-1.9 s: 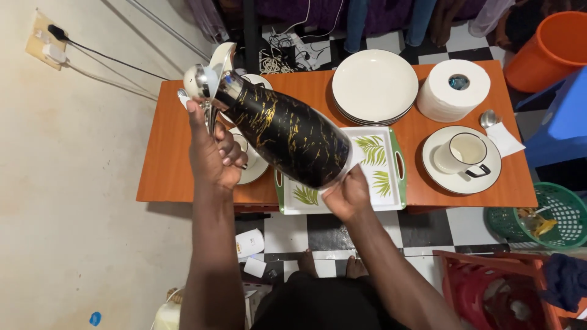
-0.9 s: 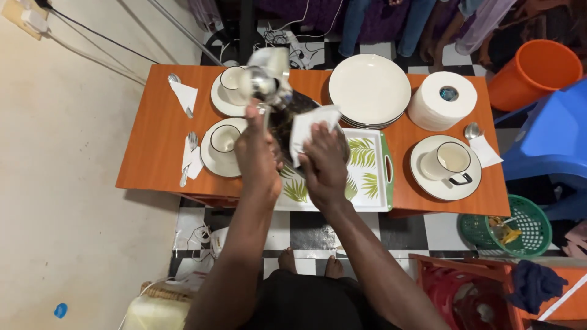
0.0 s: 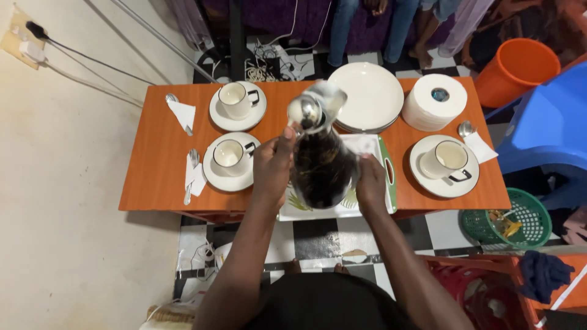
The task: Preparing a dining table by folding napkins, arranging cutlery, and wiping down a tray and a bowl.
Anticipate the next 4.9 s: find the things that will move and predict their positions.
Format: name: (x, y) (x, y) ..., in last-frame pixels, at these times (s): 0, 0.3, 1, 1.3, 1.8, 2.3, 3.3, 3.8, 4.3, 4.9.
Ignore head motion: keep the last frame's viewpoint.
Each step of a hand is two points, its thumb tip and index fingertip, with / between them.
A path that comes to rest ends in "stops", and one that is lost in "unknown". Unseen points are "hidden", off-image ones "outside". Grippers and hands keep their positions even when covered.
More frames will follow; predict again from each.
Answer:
black and gold thermos flask: (321, 158) (307, 189) (323, 167) (325, 166) (321, 163) (301, 144) (296, 142) (291, 146) stops
white paper napkin: (363, 148) (315, 119) (373, 124) (360, 123) (391, 128) (333, 155) (325, 149) (334, 150) (487, 184) outside
left hand: (286, 131)/(297, 151) (294, 137)/(301, 167) (288, 143)/(303, 156) (294, 139)/(301, 161) (288, 144)/(297, 163) (281, 143)/(290, 158) (279, 144)/(291, 157) (247, 152)/(250, 152) (431, 136)/(425, 136) outside
right hand: (360, 155)/(349, 164) (307, 147)/(306, 125) (387, 117)/(381, 120) (339, 130)/(361, 115) (383, 121)/(381, 119) (322, 147)/(326, 146) (315, 142)/(317, 143) (343, 139)/(336, 141) (512, 194)/(497, 178) outside

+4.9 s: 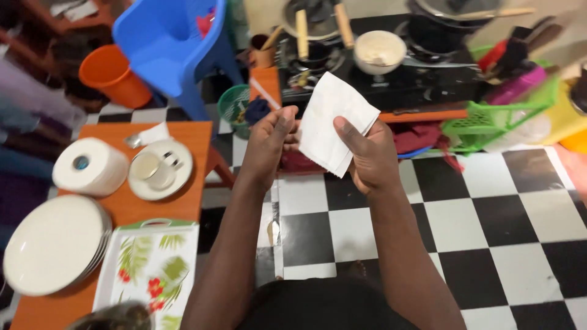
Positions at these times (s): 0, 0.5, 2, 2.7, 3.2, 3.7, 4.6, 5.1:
white paper napkin: (334, 121) (569, 61) outside outside outside outside outside outside
left hand: (290, 112)/(299, 114) (561, 46)/(544, 58) outside outside outside outside outside outside
right hand: (341, 120)/(334, 110) outside/(578, 49) outside outside outside outside outside outside

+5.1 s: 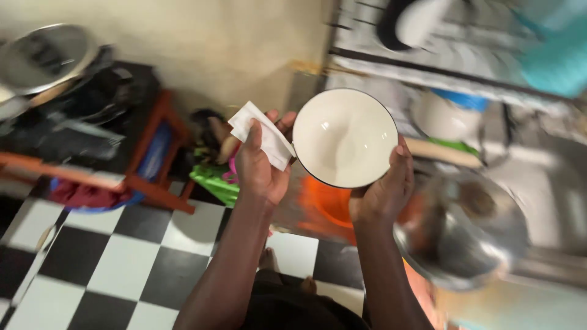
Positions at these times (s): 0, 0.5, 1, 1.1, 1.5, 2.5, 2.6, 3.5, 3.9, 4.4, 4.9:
white paper napkin: (262, 134) outside outside outside outside outside outside outside outside outside outside
white ribbed bowl with dark rim: (345, 138) (22, 206) outside outside outside outside outside outside outside outside outside
left hand: (251, 122)/(273, 114) outside outside outside outside outside outside outside outside outside outside
right hand: (403, 150)/(396, 131) (94, 164)/(80, 146) outside outside outside outside outside outside outside outside outside

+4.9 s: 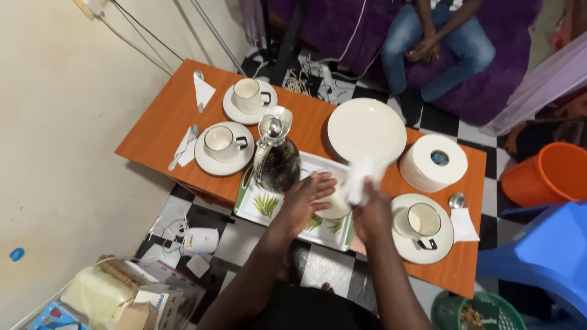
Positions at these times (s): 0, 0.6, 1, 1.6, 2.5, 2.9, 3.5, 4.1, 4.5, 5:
white paper napkin: (363, 179) (377, 183) (391, 153) (377, 154) (354, 156) (360, 160) (352, 165) (355, 154) (355, 145) (388, 126)
white ribbed bowl with dark rim: (334, 196) (340, 187) (346, 157) (369, 142) (371, 147) (373, 156) (369, 152) (356, 176) (360, 172) (364, 158)
left hand: (314, 175)/(328, 177) (310, 188)/(317, 189) (298, 159)/(337, 153) (326, 134)/(355, 135) (329, 134)/(359, 144) (337, 140)/(360, 148) (332, 137)/(359, 146) (341, 150)/(356, 154) (349, 146)/(364, 153) (328, 135)/(362, 140)
right hand: (370, 178)/(358, 175) (379, 185)/(376, 180) (396, 156)/(389, 148) (341, 173)/(338, 168) (363, 166)/(362, 156) (368, 157)/(366, 144) (362, 172)/(353, 161) (374, 161)/(364, 154) (380, 156)/(358, 149) (398, 146)/(384, 137)

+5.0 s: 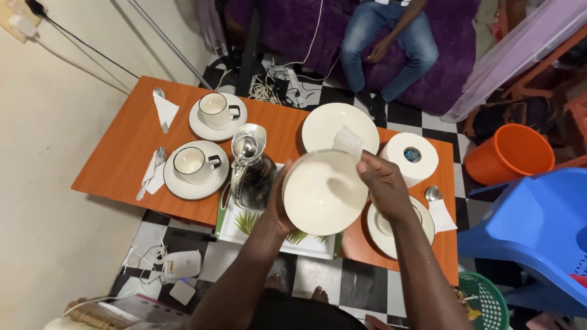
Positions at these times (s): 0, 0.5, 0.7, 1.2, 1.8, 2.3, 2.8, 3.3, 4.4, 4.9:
white paper napkin: (349, 143) (378, 151) (386, 156) (392, 171) (397, 160) (403, 146) (324, 165) (333, 163) (349, 171) (359, 164)
white ribbed bowl with dark rim: (325, 192) (333, 166) (335, 163) (342, 176) (350, 167) (352, 162) (333, 153) (317, 161) (321, 157) (322, 146)
left hand: (288, 159)/(324, 159) (293, 148)/(333, 142) (297, 148)/(332, 144) (282, 151)/(323, 143) (322, 173)/(330, 148) (291, 167)/(331, 145) (282, 151)/(318, 144) (293, 159)/(297, 139) (266, 152)/(291, 128) (273, 155)/(307, 131)
right hand: (360, 165)/(347, 154) (397, 167)/(368, 143) (386, 189)/(381, 159) (395, 185)/(387, 165) (343, 192)/(336, 173) (392, 180)/(397, 154) (324, 189)/(324, 176) (347, 171)/(341, 164) (352, 183)/(351, 179) (366, 166)/(369, 166)

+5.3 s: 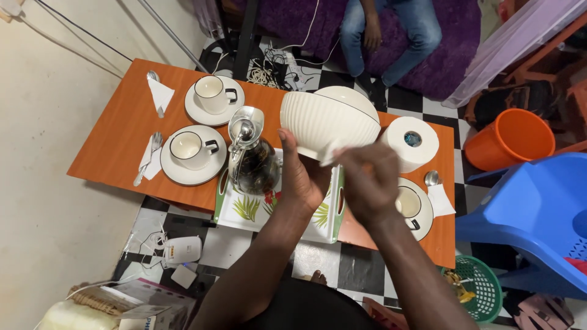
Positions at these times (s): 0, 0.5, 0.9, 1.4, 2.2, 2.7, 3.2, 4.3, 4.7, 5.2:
white paper napkin: (331, 153) (358, 129) (359, 141) (353, 133) (328, 132) (311, 147) (320, 168) (365, 221) (349, 200) (344, 204)
white ribbed bowl with dark rim: (327, 126) (324, 140) (326, 138) (325, 142) (316, 135) (330, 131) (330, 130) (338, 186) (322, 180) (315, 180)
left hand: (279, 135)/(315, 123) (293, 152)/(296, 118) (275, 148)/(305, 119) (284, 141)/(308, 124) (288, 135)/(303, 121) (287, 130)/(295, 121) (277, 133)/(312, 124) (308, 187)/(310, 170) (290, 179)/(298, 173) (290, 178)/(297, 174)
right hand: (338, 160)/(338, 157) (366, 136)/(362, 128) (366, 147)/(366, 140) (365, 139)/(365, 124) (346, 138)/(345, 119) (325, 159)/(320, 150) (335, 175)/(328, 166) (373, 198)/(366, 194) (353, 178)/(343, 177) (343, 176)/(337, 179)

